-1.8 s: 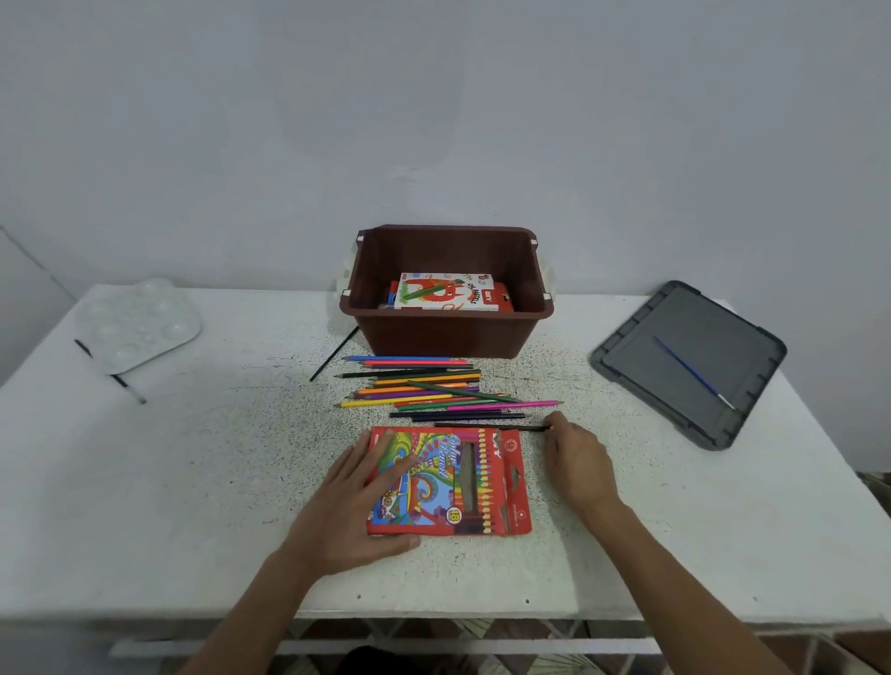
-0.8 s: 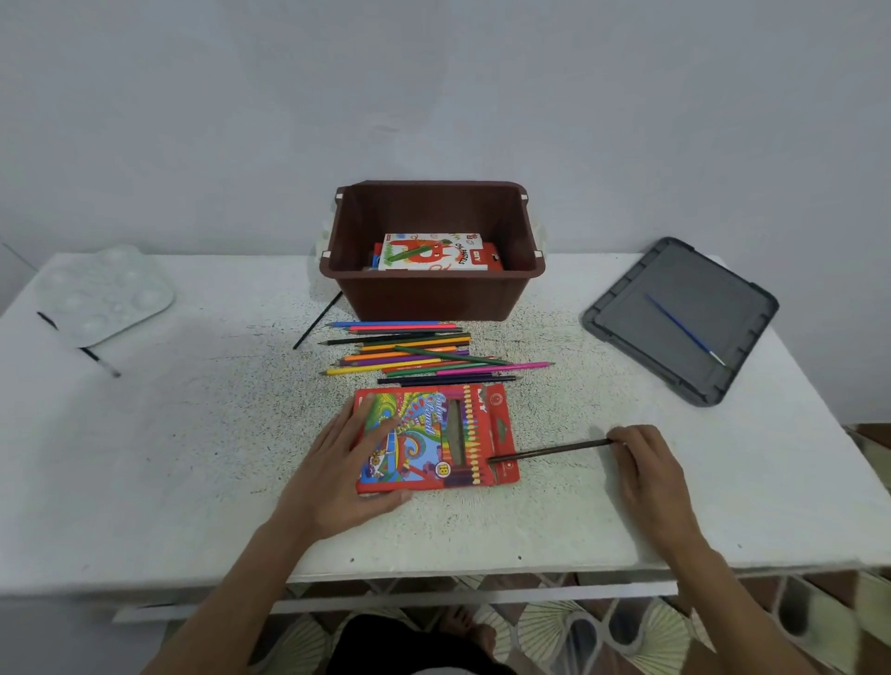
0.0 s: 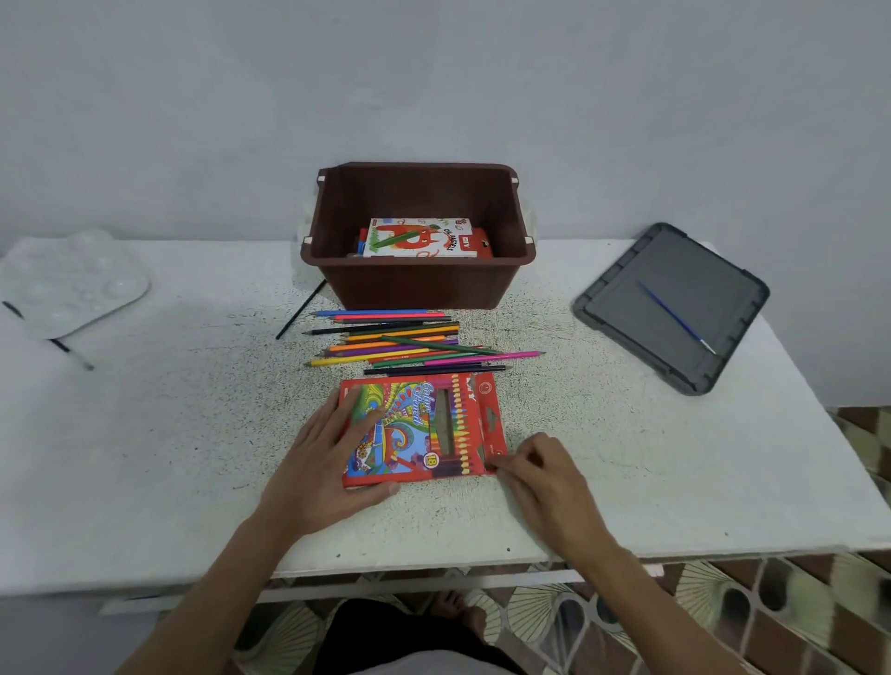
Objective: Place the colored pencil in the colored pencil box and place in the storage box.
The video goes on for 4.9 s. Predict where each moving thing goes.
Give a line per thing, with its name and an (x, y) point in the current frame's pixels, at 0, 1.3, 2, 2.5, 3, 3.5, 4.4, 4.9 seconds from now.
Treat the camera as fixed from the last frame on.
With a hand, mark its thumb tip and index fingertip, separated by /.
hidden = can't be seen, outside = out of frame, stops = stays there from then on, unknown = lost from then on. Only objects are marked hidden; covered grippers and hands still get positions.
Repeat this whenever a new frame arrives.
dark navy pencil: (448, 370) (448, 373) (492, 367) (553, 409) (548, 433) (485, 462) hidden hidden
magenta pink pencil: (484, 358) (484, 358) (484, 358) (484, 358) (484, 358) (484, 358) (484, 357) (507, 366)
right hand: (499, 471)/(494, 459) (506, 383)/(510, 369) (553, 372)/(549, 364) (613, 397)/(609, 386) (620, 424)/(611, 409) (491, 464)/(477, 457) (539, 359)/(531, 345) (562, 367)/(560, 361)

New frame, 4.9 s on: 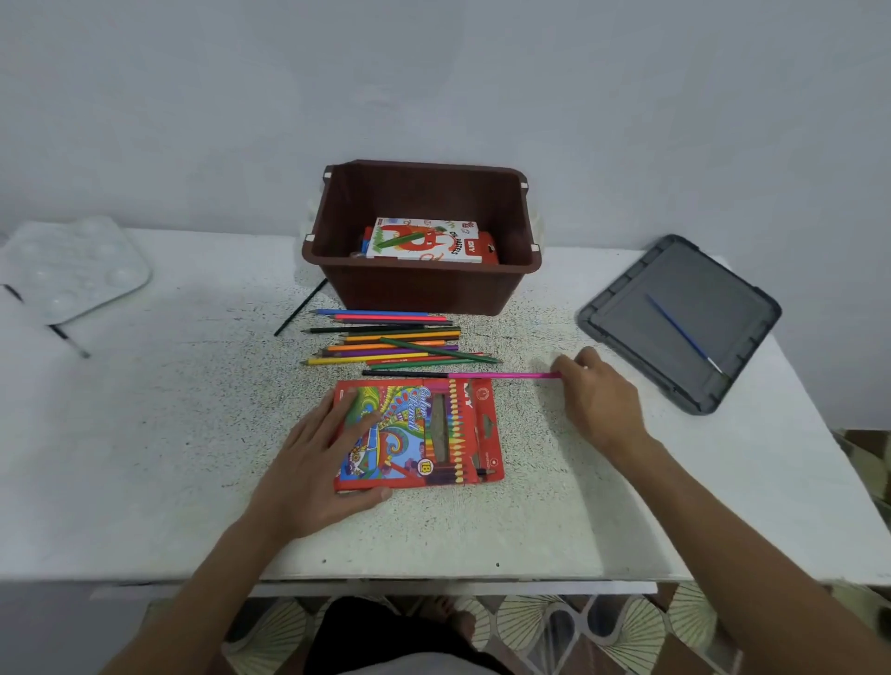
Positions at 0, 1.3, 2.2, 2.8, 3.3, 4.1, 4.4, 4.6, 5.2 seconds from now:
magenta pink pencil: (505, 376) (505, 453) (482, 467) hidden hidden hidden hidden hidden hidden
dark green pencil: (440, 351) (440, 351) (440, 351) (437, 350) (492, 384) (499, 444) (480, 455) (480, 457) hidden
right hand: (562, 379)/(560, 373) (533, 453)/(522, 445) (497, 457)/(484, 455) (491, 350)/(490, 349) (541, 381)/(539, 375) (530, 442)/(523, 434) (501, 456)/(482, 446) (502, 458)/(482, 451) (482, 372)/(482, 364)

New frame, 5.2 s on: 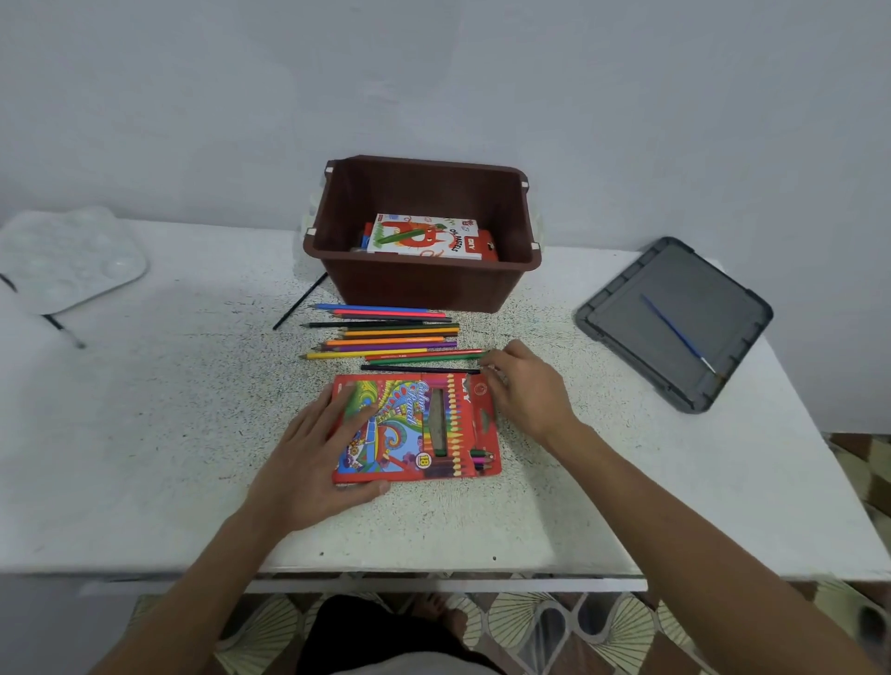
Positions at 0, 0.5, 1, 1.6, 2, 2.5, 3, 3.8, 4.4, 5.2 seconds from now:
black pencil: (420, 370) (442, 368) (530, 408) (532, 421) (481, 441) hidden hidden hidden hidden hidden
green pencil: (426, 359) (426, 359) (426, 359) (426, 359) (426, 359) (426, 359) (426, 359) (445, 367) (537, 402) (478, 434)
right hand: (482, 368)/(482, 360) (498, 359)/(500, 359) (590, 396)/(584, 388) (594, 404)/(589, 396) (491, 450)/(476, 436) (493, 444)/(478, 443) (479, 367)/(477, 354) (498, 380)/(502, 359) (598, 400)/(592, 386) (497, 436)/(476, 422)

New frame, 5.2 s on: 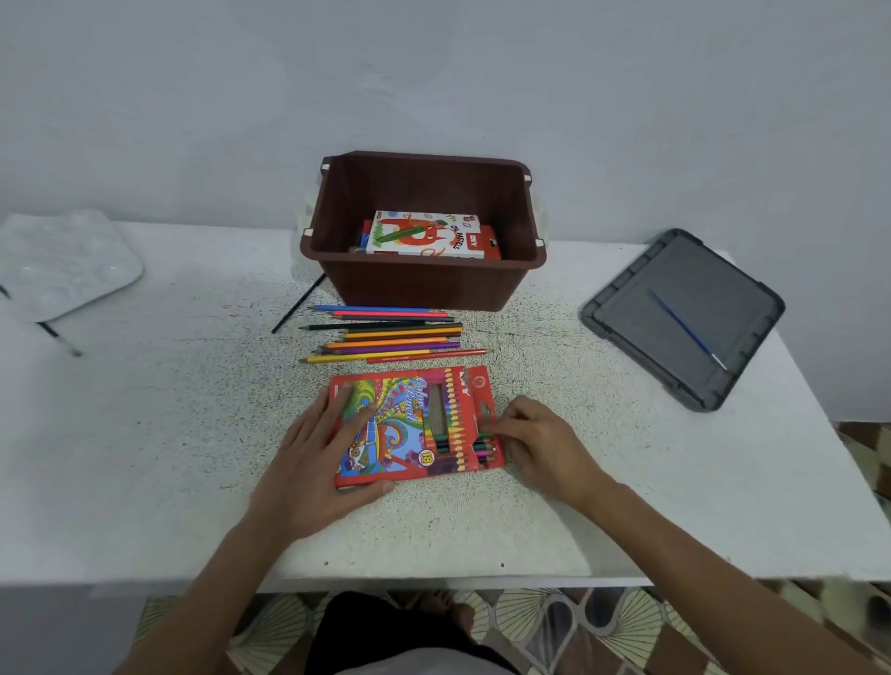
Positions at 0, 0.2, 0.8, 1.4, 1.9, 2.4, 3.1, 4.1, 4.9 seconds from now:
red pencil: (426, 356) (426, 356) (428, 357) (457, 359) (527, 378) (530, 394) (480, 427) hidden hidden
purple pencil: (400, 348) (400, 348) (400, 348) (400, 348) (400, 348) (400, 348) (400, 348) (400, 348) (407, 326)
left hand: (390, 483)/(370, 401) (391, 482)/(371, 401) (391, 483)/(371, 401) (390, 482)/(371, 399) (391, 479)/(371, 400) (389, 480)/(369, 401) (389, 481)/(371, 399) (326, 364)/(328, 341) (349, 365)/(345, 346)
right hand: (503, 440)/(481, 425) (512, 422)/(483, 407) (486, 355)/(478, 341) (514, 353)/(509, 347) (590, 372)/(581, 361) (598, 390)/(585, 373) (487, 425)/(477, 417) (497, 418)/(480, 406) (496, 421)/(480, 405)

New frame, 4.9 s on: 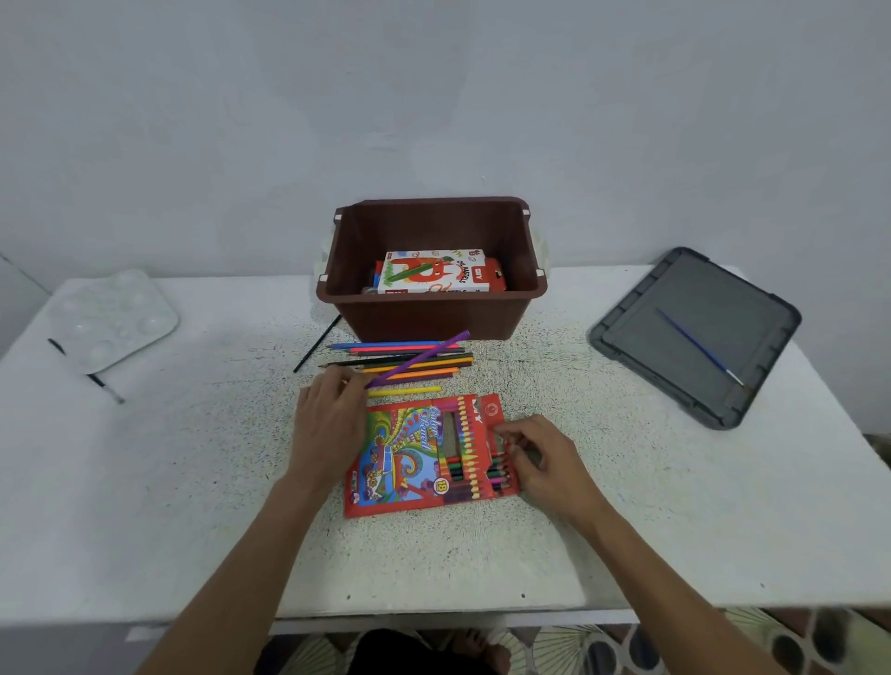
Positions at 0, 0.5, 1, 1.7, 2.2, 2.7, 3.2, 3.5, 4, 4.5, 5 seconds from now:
purple pencil: (419, 358) (350, 407) (402, 419) (569, 421) (563, 418) (501, 445) hidden hidden hidden hidden hidden
yellow pencil: (397, 391) (397, 391) (397, 391) (397, 391) (397, 391) (397, 391) (397, 391) (397, 391) (392, 395) (384, 349) (405, 421)
left hand: (366, 398)/(361, 380) (413, 416)/(409, 410) (464, 437)/(459, 427) (400, 458)/(366, 411) (401, 465)/(369, 420) (403, 465)/(377, 426) (402, 464)/(378, 427) (344, 413)/(340, 400) (334, 425)/(333, 395) (393, 398)/(388, 386) (457, 435)/(453, 427)
right hand: (510, 447)/(492, 431) (500, 432)/(494, 410) (478, 433)/(472, 425) (640, 419)/(637, 408) (635, 407)/(633, 397) (525, 449)/(524, 438) (511, 460)/(502, 440) (515, 457)/(504, 432) (519, 452)/(510, 434) (527, 445)/(520, 425) (473, 442)/(469, 418)

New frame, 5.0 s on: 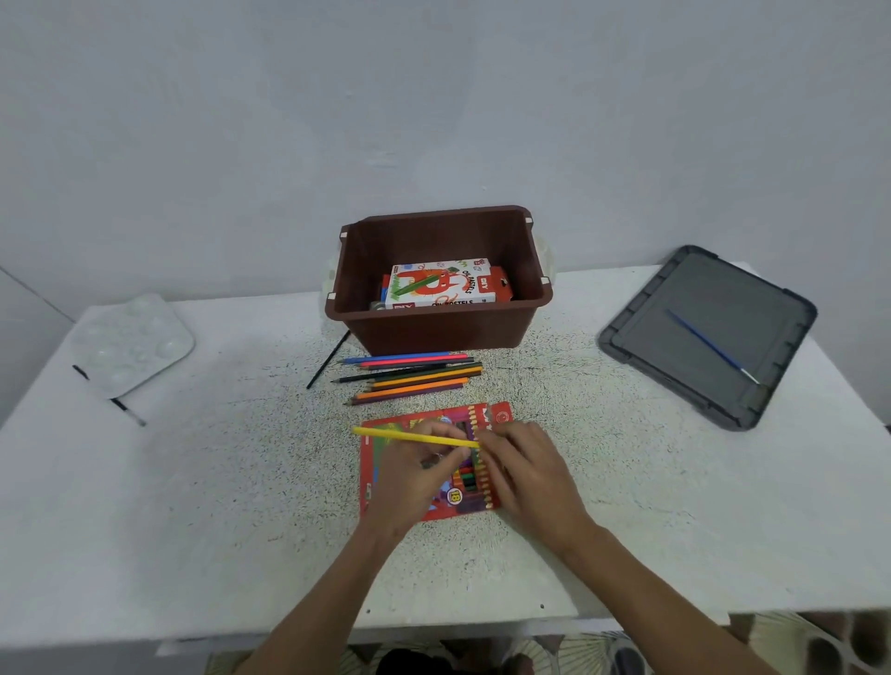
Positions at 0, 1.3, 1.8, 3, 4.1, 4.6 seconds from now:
yellow pencil: (416, 437) (504, 448) (507, 452) hidden hidden hidden
maroon pencil: (404, 395) (404, 395) (404, 395) (407, 400) (541, 422) (531, 430)
left hand: (468, 448)/(464, 439) (428, 504)/(393, 445) (419, 494)/(390, 440) (365, 436)/(359, 405) (401, 448)/(381, 418) (405, 454)/(381, 424)
right hand: (485, 454)/(480, 430) (550, 460)/(543, 441) (523, 451)/(509, 440) (524, 450)/(508, 435) (611, 425)/(604, 411) (583, 439)/(573, 418)

